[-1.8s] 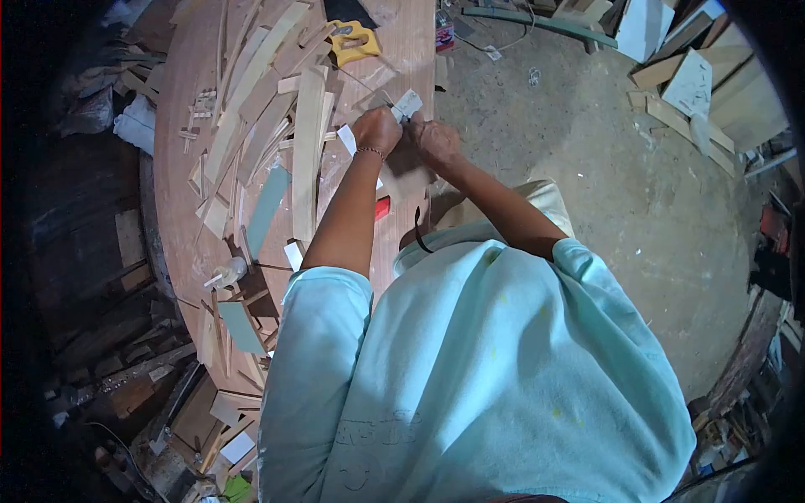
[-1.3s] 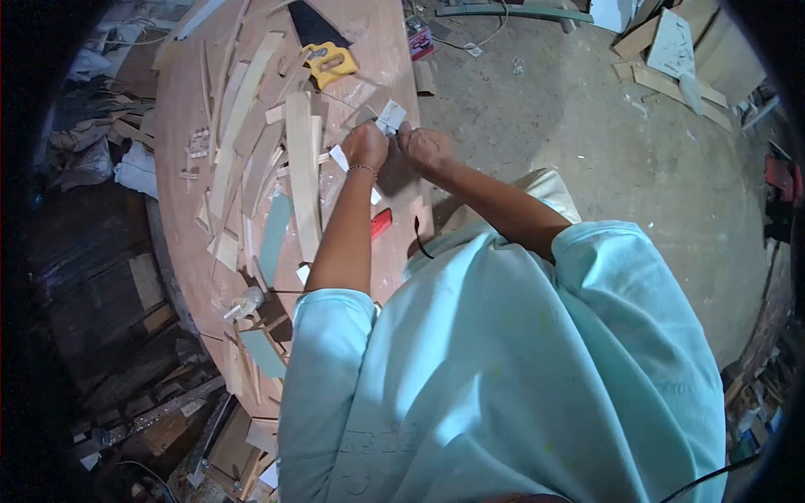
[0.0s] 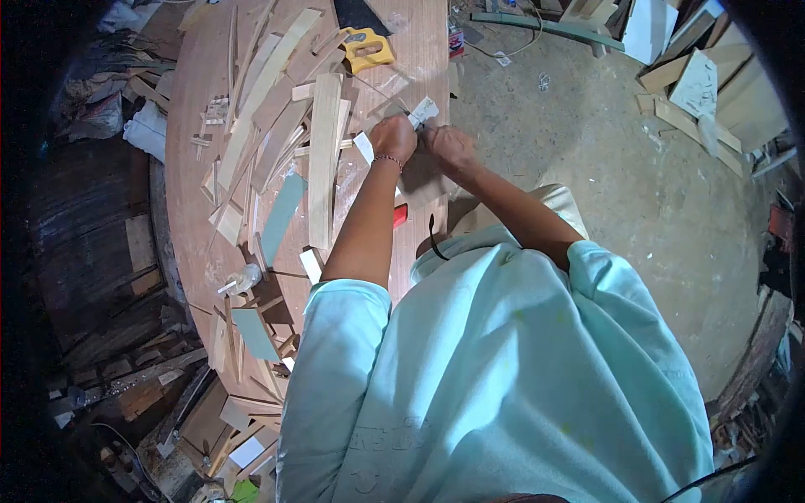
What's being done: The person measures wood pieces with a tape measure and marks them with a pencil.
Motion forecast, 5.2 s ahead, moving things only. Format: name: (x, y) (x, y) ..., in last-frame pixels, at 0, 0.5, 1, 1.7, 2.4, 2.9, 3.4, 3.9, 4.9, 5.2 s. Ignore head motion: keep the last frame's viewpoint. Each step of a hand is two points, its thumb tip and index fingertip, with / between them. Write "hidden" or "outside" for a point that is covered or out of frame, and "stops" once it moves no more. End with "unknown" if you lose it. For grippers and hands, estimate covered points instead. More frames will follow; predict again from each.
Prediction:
thin-bladed saw with dark handle: (396, 107) (414, 120) (419, 125) (419, 123) (418, 124) (418, 120) (399, 108) (420, 123) (406, 113) (406, 114)
right hand: (426, 135)/(432, 132) (445, 150)/(454, 149) (456, 155)/(459, 154) (454, 158)/(458, 158) (453, 156)/(460, 154) (451, 150)/(461, 151) (431, 134)/(435, 131) (455, 159)/(463, 157) (441, 141)/(446, 138) (439, 143)/(444, 141)

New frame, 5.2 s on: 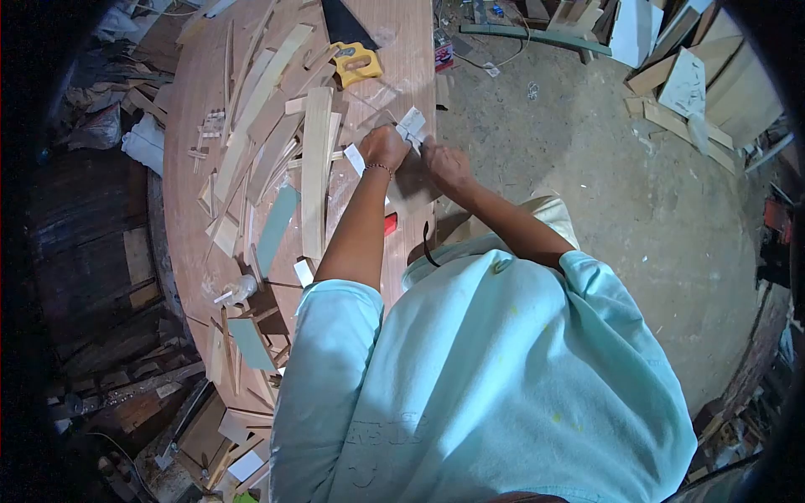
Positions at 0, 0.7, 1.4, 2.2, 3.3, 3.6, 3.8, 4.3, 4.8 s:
thin-bladed saw with dark handle: (394, 124) (395, 126) (398, 125) (401, 129) (396, 124) (401, 127) (386, 117) (398, 127) (409, 137)
right hand: (426, 151)/(431, 150) (425, 150)/(432, 146) (432, 153)/(438, 151) (441, 162)/(447, 161) (429, 152)/(435, 149) (434, 155)/(442, 155) (415, 143)/(423, 144) (431, 161)/(438, 153) (442, 165)/(447, 162)

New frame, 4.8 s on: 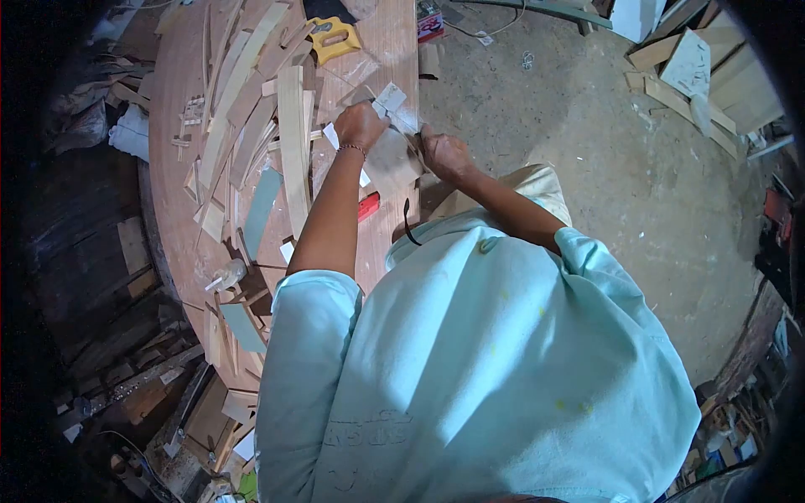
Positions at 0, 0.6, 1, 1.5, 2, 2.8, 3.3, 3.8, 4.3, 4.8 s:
thin-bladed saw with dark handle: (387, 113) (386, 113) (369, 95) (370, 99) (388, 110) (367, 101) (388, 111) stops
right hand: (423, 142)/(429, 138) (423, 137)/(426, 133) (399, 122)/(402, 118) (400, 127)/(407, 123) (428, 140)/(431, 138) (403, 119)/(409, 121) (428, 144)/(435, 136) (420, 138)/(434, 137) (419, 145)/(432, 142) (421, 148)/(430, 146)

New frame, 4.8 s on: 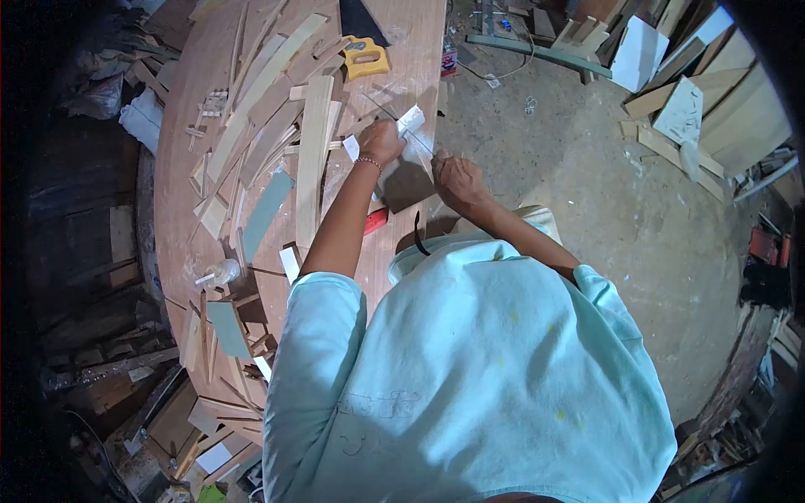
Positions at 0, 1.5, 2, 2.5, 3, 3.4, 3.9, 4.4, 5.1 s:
thin-bladed saw with dark handle: (407, 131) (399, 125) (402, 127) (405, 129) (399, 123) (390, 117) (390, 117) (402, 127) (390, 117)
right hand: (438, 167)/(445, 167) (429, 151)/(436, 157) (438, 160)/(443, 162) (436, 158)/(441, 162) (424, 145)/(424, 154) (417, 141)/(421, 144) (420, 147)/(425, 145) (430, 150)/(437, 154) (420, 145)/(425, 148)

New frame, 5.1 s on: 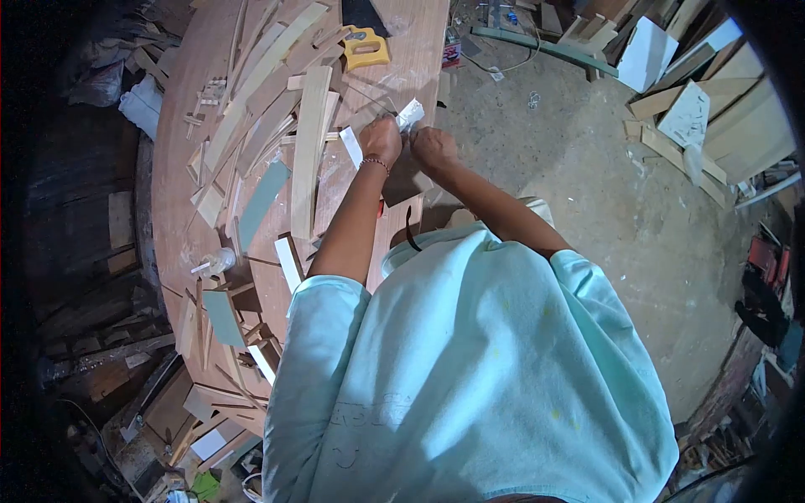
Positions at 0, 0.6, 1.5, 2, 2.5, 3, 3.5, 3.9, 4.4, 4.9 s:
thin-bladed saw with dark handle: (387, 109) (390, 112) (401, 120) (399, 118) (401, 121) (402, 122) (391, 114) (396, 120) (394, 128) (389, 130)
left hand: (396, 131)/(389, 129) (398, 132)/(391, 126) (395, 135)/(393, 131) (397, 134)/(394, 131) (398, 134)/(394, 133) (402, 135)/(394, 133) (404, 135)/(391, 130) (412, 134)/(400, 131) (410, 154)/(395, 145) (394, 147)/(387, 141)
right hand: (417, 139)/(422, 142) (417, 136)/(424, 140) (435, 149)/(440, 152) (428, 148)/(436, 153) (433, 154)/(441, 153) (433, 154)/(441, 155) (416, 140)/(426, 140) (426, 156)/(432, 150) (424, 149)/(436, 145) (423, 141)/(431, 144)

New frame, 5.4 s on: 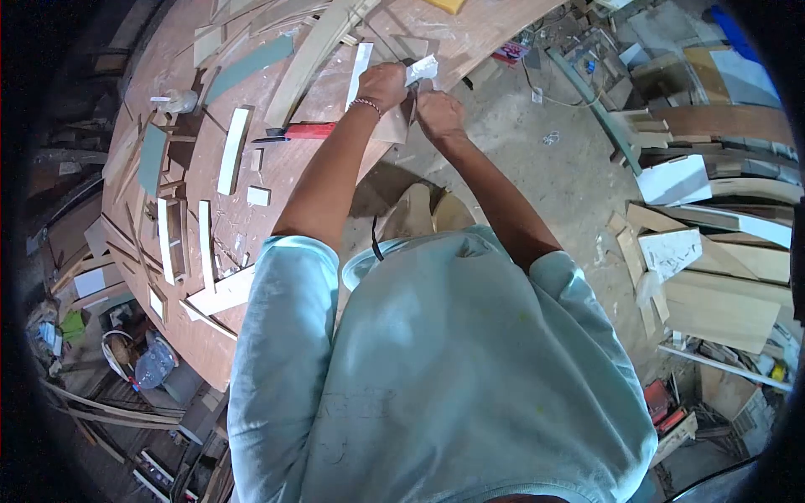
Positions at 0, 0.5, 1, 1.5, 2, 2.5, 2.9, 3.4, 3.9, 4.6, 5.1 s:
small white-faced wooden piece: (421, 70) (424, 76) (424, 80) (422, 72) (420, 74) (419, 72) (419, 73) (418, 72) (421, 71) (375, 75) (236, 206)
thin-bladed saw with dark handle: (400, 60) (414, 78) (414, 80) (406, 66) (407, 72) (415, 82) (414, 79) (406, 66) (406, 70) (399, 103) (248, 201)
left hand: (398, 86)/(396, 81) (406, 92)/(396, 81) (400, 87)/(395, 78) (400, 88)/(393, 78) (405, 91)/(394, 81) (404, 89)/(393, 80) (404, 91)/(392, 80) (404, 90)/(391, 80) (404, 89)/(395, 79) (361, 103)/(356, 97) (250, 223)/(233, 220)
right hand: (422, 93)/(426, 97) (435, 118)/(443, 121) (429, 115)/(435, 115) (419, 92)/(427, 96) (425, 102)/(432, 107) (438, 124)/(444, 128) (431, 115)/(436, 117) (427, 107)/(430, 105) (430, 104)/(437, 106) (420, 132)/(435, 129) (301, 205)/(310, 189)

